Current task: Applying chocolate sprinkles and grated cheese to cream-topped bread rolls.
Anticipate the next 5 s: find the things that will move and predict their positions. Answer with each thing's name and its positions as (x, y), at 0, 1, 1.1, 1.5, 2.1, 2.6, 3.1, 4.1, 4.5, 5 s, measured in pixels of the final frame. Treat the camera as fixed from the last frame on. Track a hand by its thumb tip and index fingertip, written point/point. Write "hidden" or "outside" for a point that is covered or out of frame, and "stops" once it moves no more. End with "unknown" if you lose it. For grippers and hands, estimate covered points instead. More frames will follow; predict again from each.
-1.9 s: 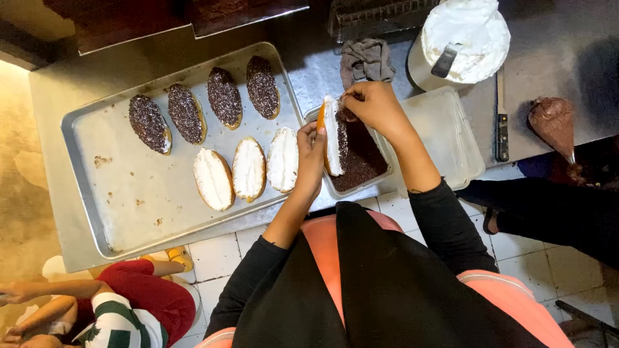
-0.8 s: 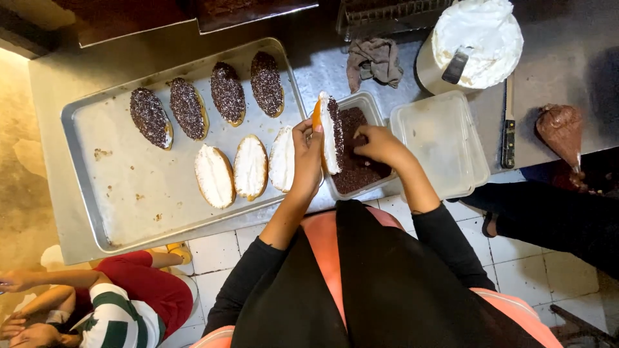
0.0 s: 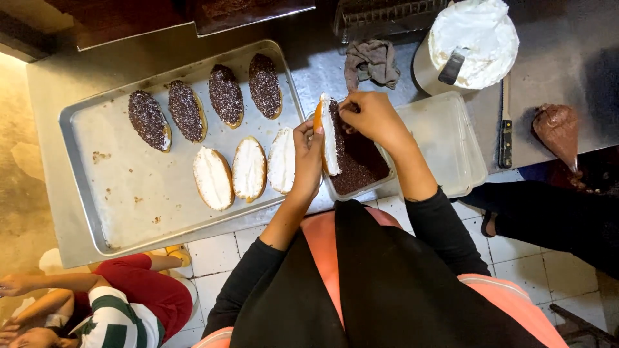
right hand: (340, 116)/(340, 114) (352, 160)/(355, 147) (352, 156)/(358, 145) (346, 145)/(347, 143) (344, 106)/(344, 103) (349, 103)/(343, 97) (353, 155)/(350, 138) (354, 163)/(357, 150) (351, 133)/(355, 129) (347, 118)/(348, 114)

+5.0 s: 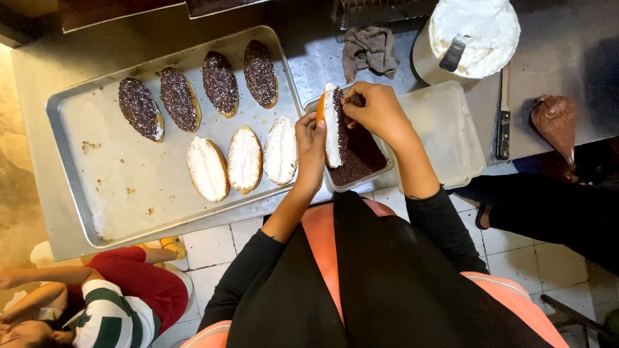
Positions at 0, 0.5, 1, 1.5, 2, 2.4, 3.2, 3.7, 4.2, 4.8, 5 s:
cream-topped bread roll: (332, 126) (330, 121) (329, 117) (321, 123) (165, 169) (174, 182) (146, 187) stops
cream-topped bread roll: (208, 168) (208, 168) (208, 168) (208, 168) (208, 168) (208, 168) (208, 168) (210, 171) (200, 169) (265, 124) (300, 119)
left hand: (323, 122)/(317, 113) (320, 119)/(314, 109) (326, 122)/(318, 111) (300, 123)/(299, 116) (137, 176)/(143, 174) (148, 178)/(154, 181) (192, 181)/(190, 184) (189, 174)/(199, 175) (180, 176)/(189, 168) (238, 130)/(261, 115) (273, 123)/(287, 110)
right hand: (345, 109)/(346, 106) (344, 133)/(344, 130) (347, 158)/(352, 135) (346, 159)/(346, 137) (332, 154)/(332, 129) (341, 153)/(341, 138) (345, 146)/(344, 141) (335, 146)/(335, 128) (330, 152)/(330, 126) (347, 146)/(344, 139) (355, 143)/(352, 138)

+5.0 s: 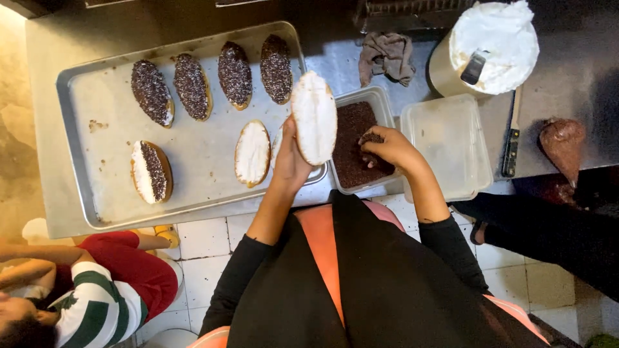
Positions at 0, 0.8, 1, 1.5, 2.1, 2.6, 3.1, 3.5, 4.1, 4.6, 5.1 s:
cream-topped bread roll: (314, 118) (343, 119) (343, 119) (345, 123) (344, 128) (340, 124) (331, 118) (337, 120) (337, 122) (339, 124) (341, 128)
left hand: (287, 120)/(300, 108) (332, 124)/(330, 115) (332, 123)/(329, 113) (336, 125)/(333, 116) (336, 135)/(334, 123) (332, 127)/(327, 117) (319, 122)/(316, 113) (328, 123)/(324, 114) (329, 125)/(325, 115) (331, 130)/(329, 119) (333, 135)/(330, 122)
right hand: (364, 147)/(361, 142) (361, 140)/(358, 140) (360, 142)/(357, 141) (359, 115)/(360, 115) (364, 94)/(360, 93) (368, 123)/(360, 110) (348, 166)/(349, 139) (361, 134)/(359, 124) (360, 125)/(355, 118) (359, 105)/(356, 96) (368, 97)/(358, 85)

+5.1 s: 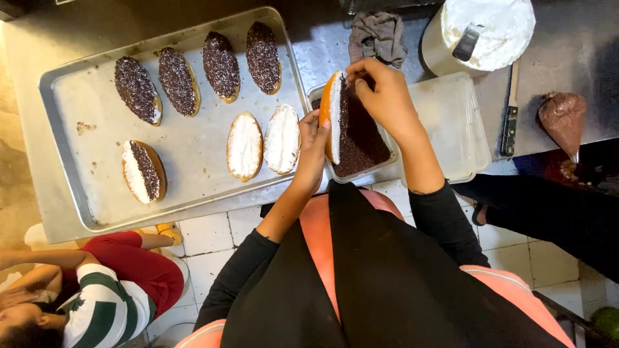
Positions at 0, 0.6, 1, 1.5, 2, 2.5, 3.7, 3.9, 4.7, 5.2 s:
cream-topped bread roll: (334, 117) (329, 115) (334, 114) (337, 115) (338, 111) (319, 117) stops
left hand: (326, 125)/(323, 112) (318, 120)/(315, 110) (326, 118)/(321, 107) (332, 118)/(325, 107) (317, 114)/(320, 106) (289, 116)/(314, 109) (287, 116)/(310, 109) (285, 116)/(309, 109) (288, 117)/(309, 108) (292, 116)/(307, 106)
right hand: (360, 84)/(349, 71) (344, 153)/(345, 120) (364, 108)/(364, 101) (360, 95)/(354, 90) (366, 110)/(366, 104) (363, 124)/(360, 120) (352, 123)/(346, 118) (354, 122)/(351, 124) (350, 128)/(342, 117) (339, 154)/(332, 138)

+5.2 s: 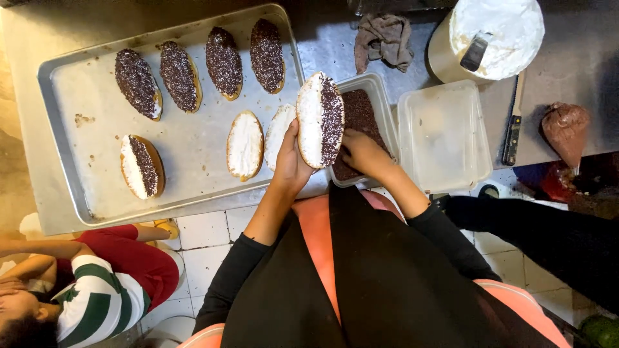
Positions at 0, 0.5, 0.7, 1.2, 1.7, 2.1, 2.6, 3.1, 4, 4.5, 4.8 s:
cream-topped bread roll: (320, 120) (330, 118) (330, 117) (332, 118) (334, 116) (338, 118) (340, 117) (232, 117) (186, 156) stops
left hand: (295, 119)/(311, 109) (307, 118)/(313, 111) (308, 118)/(314, 111) (308, 117)/(316, 115) (311, 113)/(317, 115) (317, 116)/(322, 111) (339, 122)/(331, 112) (204, 122)/(224, 118) (178, 153)/(173, 146) (235, 132)/(239, 137) (237, 137)/(243, 136)
right hand: (341, 157)/(334, 141) (355, 130)/(356, 121) (349, 127)/(349, 119) (356, 102)/(350, 94) (337, 165)/(345, 128) (340, 124)/(352, 87) (380, 115)/(367, 102) (360, 128)/(351, 120) (364, 126)/(351, 114) (341, 125)/(342, 109) (332, 140)/(328, 118)

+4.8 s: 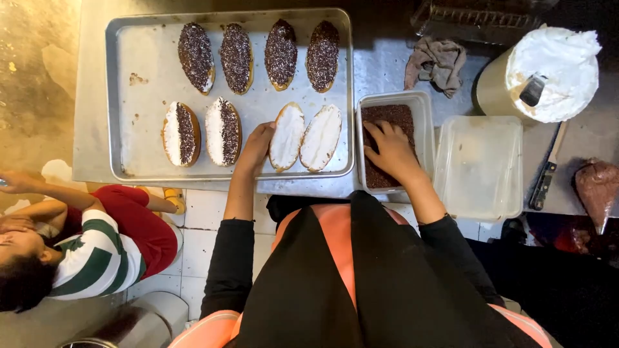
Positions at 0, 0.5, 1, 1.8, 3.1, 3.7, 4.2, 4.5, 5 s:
cream-topped bread roll: (286, 136) (279, 123) (379, 114) (413, 117) (408, 116) (406, 113) (404, 114) (403, 117) (409, 122)
left hand: (274, 125)/(278, 125) (255, 114)/(272, 111) (338, 103)/(353, 98) (381, 113)/(378, 103) (378, 117)/(372, 103) (371, 114)/(366, 99) (371, 117)/(368, 100) (370, 116)/(368, 100) (378, 123)/(378, 110)
right hand: (365, 146)/(365, 124) (374, 141)/(374, 134) (393, 140)/(390, 138) (401, 145)/(398, 143) (404, 136)/(400, 121) (381, 163)/(382, 142) (391, 143)/(395, 135) (397, 124)/(399, 115) (418, 94)/(414, 88)

